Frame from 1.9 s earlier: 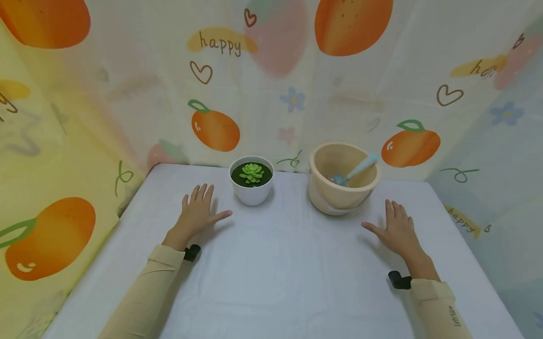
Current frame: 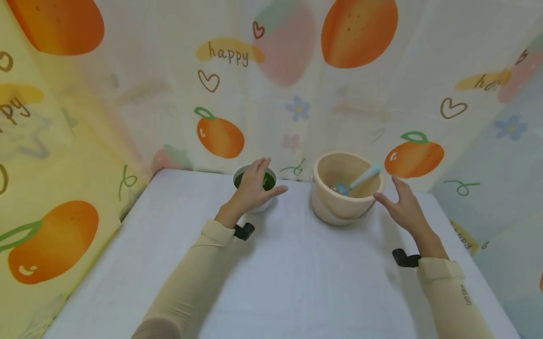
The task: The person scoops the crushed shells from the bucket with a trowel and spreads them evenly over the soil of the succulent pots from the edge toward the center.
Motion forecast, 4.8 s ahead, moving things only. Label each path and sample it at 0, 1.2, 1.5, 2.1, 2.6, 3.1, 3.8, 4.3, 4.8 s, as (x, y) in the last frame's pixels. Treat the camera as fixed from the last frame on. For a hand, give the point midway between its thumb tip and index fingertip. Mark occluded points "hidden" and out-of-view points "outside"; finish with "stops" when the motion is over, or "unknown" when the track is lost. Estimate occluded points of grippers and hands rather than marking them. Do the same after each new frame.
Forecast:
left hand: (273, 171) (312, 173) (314, 174) stops
right hand: (378, 184) (372, 168) (370, 167) (367, 167) (349, 165) (343, 166) (348, 171) stops

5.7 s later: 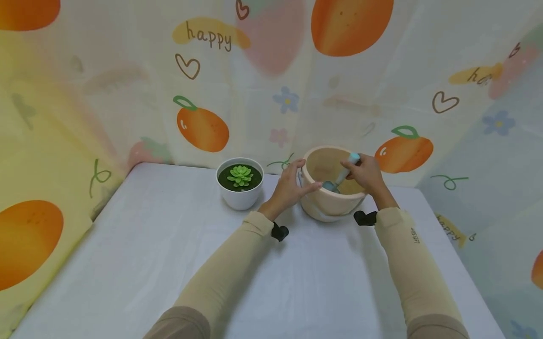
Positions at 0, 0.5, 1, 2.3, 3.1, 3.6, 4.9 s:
light blue trowel: (342, 174) (336, 172) (335, 170) (342, 168) (353, 162) stops
right hand: (338, 165) (331, 160) (332, 157) (352, 150) (373, 146) (382, 147) (379, 148)

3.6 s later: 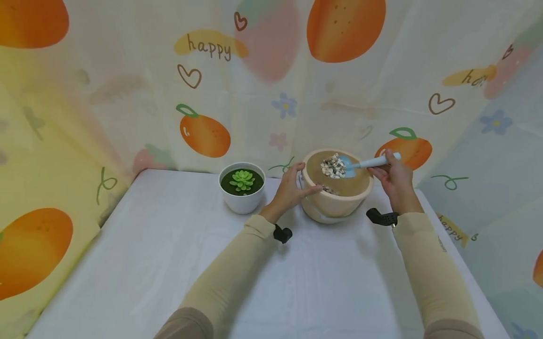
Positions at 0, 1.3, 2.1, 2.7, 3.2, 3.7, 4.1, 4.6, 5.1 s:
light blue trowel: (357, 165) (354, 164) (342, 160) (329, 152) (314, 149) (299, 151) (286, 153) (275, 157) (268, 159)
left hand: (307, 175) (302, 175) (284, 174) (266, 171) (252, 168) (240, 169) (232, 170) (228, 173) (226, 176)
right hand: (380, 149) (377, 150) (367, 146) (351, 138) (335, 134) (320, 134) (307, 137) (296, 140) (287, 143)

